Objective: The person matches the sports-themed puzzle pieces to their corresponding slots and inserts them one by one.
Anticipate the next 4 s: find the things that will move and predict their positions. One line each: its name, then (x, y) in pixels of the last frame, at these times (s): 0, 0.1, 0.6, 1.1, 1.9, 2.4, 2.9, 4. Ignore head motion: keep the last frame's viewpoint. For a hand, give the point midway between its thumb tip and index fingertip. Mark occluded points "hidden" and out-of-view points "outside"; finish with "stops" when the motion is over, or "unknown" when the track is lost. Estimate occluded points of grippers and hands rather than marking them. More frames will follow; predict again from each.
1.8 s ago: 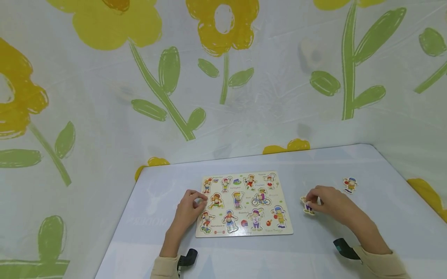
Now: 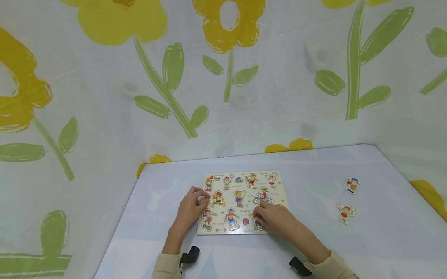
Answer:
right hand: (255, 220) (255, 220) (258, 219) (268, 219) (312, 190) (343, 184) (352, 186) (353, 190)

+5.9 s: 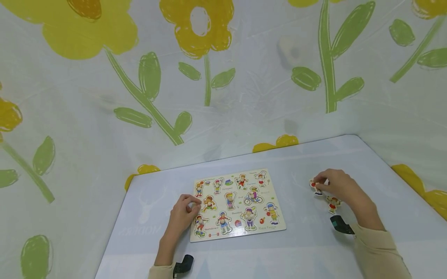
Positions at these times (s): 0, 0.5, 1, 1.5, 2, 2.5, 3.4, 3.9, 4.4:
puzzle piece of table tennis player in blue cap: (317, 187) (305, 192) (288, 203) (274, 214) stops
right hand: (314, 187) (302, 193) (285, 206) (272, 215) (270, 216) (270, 216) (300, 209) (317, 205) (334, 204)

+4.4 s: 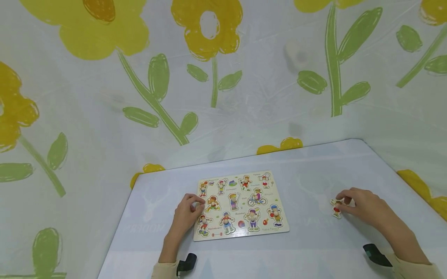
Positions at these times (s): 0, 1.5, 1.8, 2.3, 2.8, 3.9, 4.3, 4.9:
puzzle piece of racket player in red: (337, 208) (335, 207) (330, 205) (311, 199) (291, 192) (265, 181) stops
right hand: (337, 207) (334, 210) (329, 208) (310, 202) (290, 194) (263, 182) (261, 182) unknown

